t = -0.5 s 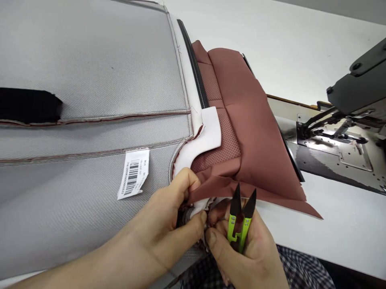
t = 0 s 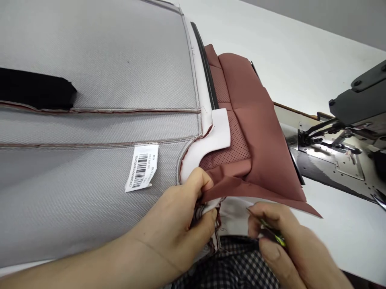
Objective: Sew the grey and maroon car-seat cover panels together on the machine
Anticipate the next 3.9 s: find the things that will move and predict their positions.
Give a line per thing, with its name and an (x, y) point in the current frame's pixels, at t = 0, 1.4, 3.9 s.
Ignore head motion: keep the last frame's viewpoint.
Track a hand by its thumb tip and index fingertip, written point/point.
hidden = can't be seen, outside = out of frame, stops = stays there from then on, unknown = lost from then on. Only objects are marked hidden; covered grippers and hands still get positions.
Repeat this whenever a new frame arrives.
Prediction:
green thread snips: (271, 232) (247, 212) (337, 195)
left hand: (214, 206)/(209, 206) (212, 212)/(212, 206) (214, 205)/(212, 197)
right hand: (263, 243)/(250, 214) (241, 211)/(258, 220) (328, 225)/(368, 197)

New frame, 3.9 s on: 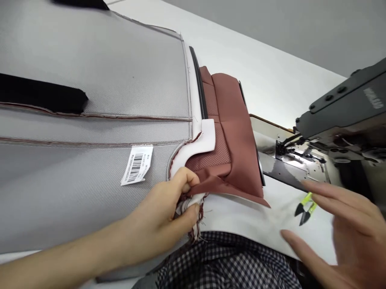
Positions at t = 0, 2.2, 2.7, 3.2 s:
grey and maroon car-seat cover: (133, 128) hidden hidden (146, 108)

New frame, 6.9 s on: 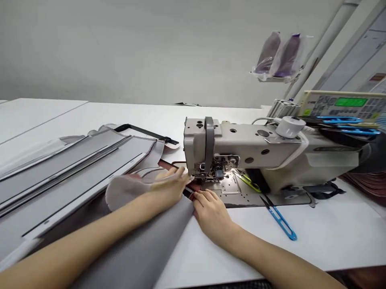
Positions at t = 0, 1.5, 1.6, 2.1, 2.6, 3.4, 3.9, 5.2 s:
grey and maroon car-seat cover: (90, 189) (116, 169) (113, 171) (106, 199) (114, 192) (116, 192) (115, 195) (126, 189)
curved white-backed maroon panel: (133, 189) (115, 196) (116, 195) (134, 197) (131, 196) (130, 191) (133, 188) (149, 180)
left hand: (182, 179)/(190, 178) (170, 191)/(187, 191) (171, 190)/(188, 191) (189, 188)/(200, 192) (185, 190)/(200, 191) (188, 193)/(197, 199) (191, 189)/(197, 192) (195, 181)/(200, 183)
right hand: (196, 207)/(193, 206) (193, 209)/(187, 212) (195, 208)/(187, 210) (207, 200)/(200, 202) (207, 200)/(198, 200) (202, 205)/(201, 207) (204, 197)/(200, 198) (205, 196)/(201, 197)

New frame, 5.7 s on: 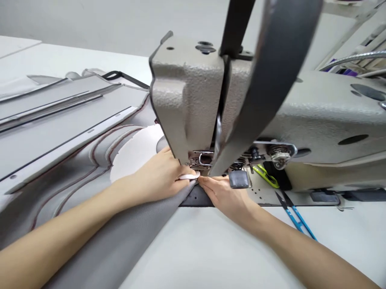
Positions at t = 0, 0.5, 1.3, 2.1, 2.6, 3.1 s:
grey and maroon car-seat cover: (78, 161) (42, 200) (36, 159) hidden hidden outside
curved white-backed maroon panel: (138, 153) (139, 169) hidden (194, 193) stops
left hand: (193, 175)/(191, 181) (190, 178)/(197, 175) unknown
right hand: (207, 183)/(198, 182) (207, 188)/(198, 184) (208, 186)/(200, 177) (57, 244)/outside outside (145, 257)/(149, 254)

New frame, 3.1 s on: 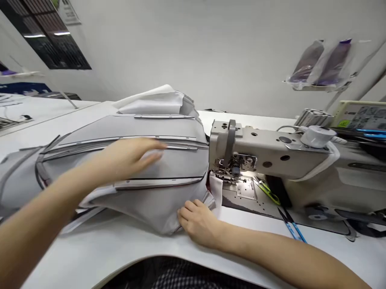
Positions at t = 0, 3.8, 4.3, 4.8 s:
grey and maroon car-seat cover: (133, 173) (57, 225) (113, 178) (126, 176)
right hand: (180, 220)/(181, 222) (191, 219)/(186, 207) (192, 222)/(190, 216) (193, 221)/(190, 217)

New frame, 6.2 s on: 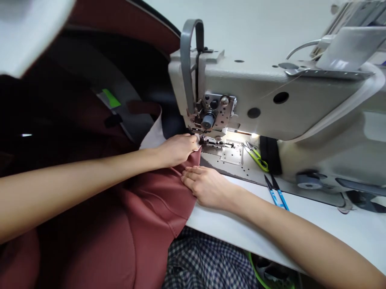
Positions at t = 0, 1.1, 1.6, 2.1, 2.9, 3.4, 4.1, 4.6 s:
grey and maroon car-seat cover: (90, 153) (114, 143) (111, 141) (110, 139) (107, 141) (115, 146) (124, 142) (128, 137)
curved white-backed maroon panel: (154, 133) (162, 139) (165, 137) (165, 134) (170, 133) (174, 126) (177, 124) (180, 118)
left hand: (193, 147)/(194, 151) (198, 148)/(196, 155) (195, 149)/(198, 154) (183, 150)/(197, 150) (187, 156)/(193, 160) (191, 152)/(197, 157) (195, 150)/(197, 154) (192, 141)/(198, 145)
right hand: (189, 187)/(181, 177) (188, 176)/(182, 169) (190, 170)/(185, 167) (174, 188)/(169, 176) (184, 179)/(183, 179) (181, 177)/(178, 164) (186, 171)/(182, 159) (187, 171)/(184, 162)

